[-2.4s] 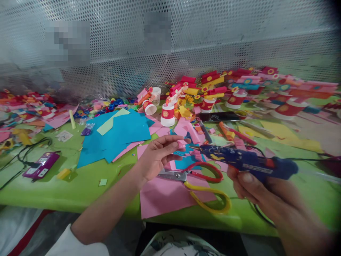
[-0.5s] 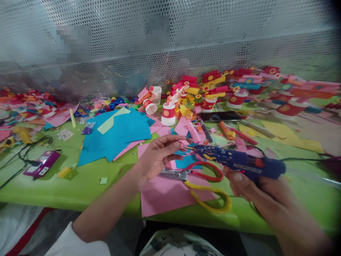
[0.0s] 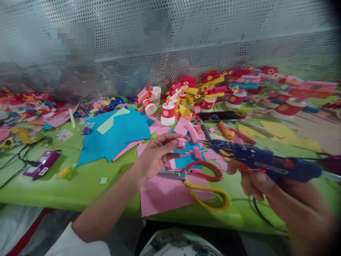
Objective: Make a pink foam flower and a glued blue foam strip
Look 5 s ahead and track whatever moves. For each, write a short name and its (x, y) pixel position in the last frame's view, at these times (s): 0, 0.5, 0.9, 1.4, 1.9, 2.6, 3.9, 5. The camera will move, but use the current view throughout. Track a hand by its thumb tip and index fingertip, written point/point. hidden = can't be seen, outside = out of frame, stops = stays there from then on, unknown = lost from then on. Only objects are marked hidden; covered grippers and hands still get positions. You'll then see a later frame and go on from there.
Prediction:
blue hot glue gun: (260, 159) (300, 160) (314, 161) (297, 156) (301, 159) stops
small pink foam flower piece: (181, 142) (180, 141) (182, 142) (183, 143) (187, 146) (192, 152) stops
left hand: (180, 142)/(183, 136) (178, 140)/(179, 135) (180, 142)/(180, 136) (181, 143)/(182, 137) (185, 147)/(186, 140) (191, 153)/(192, 148) (187, 149)/(185, 147) (196, 160)/(190, 151)

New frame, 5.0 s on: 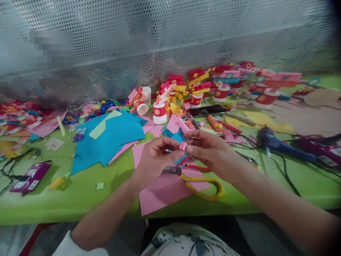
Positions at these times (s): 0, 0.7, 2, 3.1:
left hand: (186, 153)/(180, 146) (179, 145)/(174, 140) (179, 145)/(180, 139) (178, 144)/(178, 138)
right hand: (184, 146)/(184, 137) (190, 142)/(190, 139) (184, 144)/(183, 146) (264, 126)/(261, 123)

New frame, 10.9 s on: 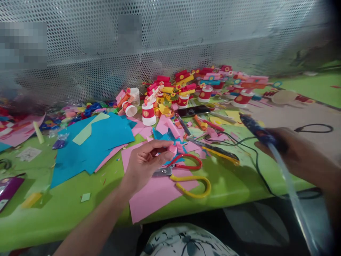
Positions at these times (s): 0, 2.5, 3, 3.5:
blue hot glue gun: (261, 133) (237, 136) stops

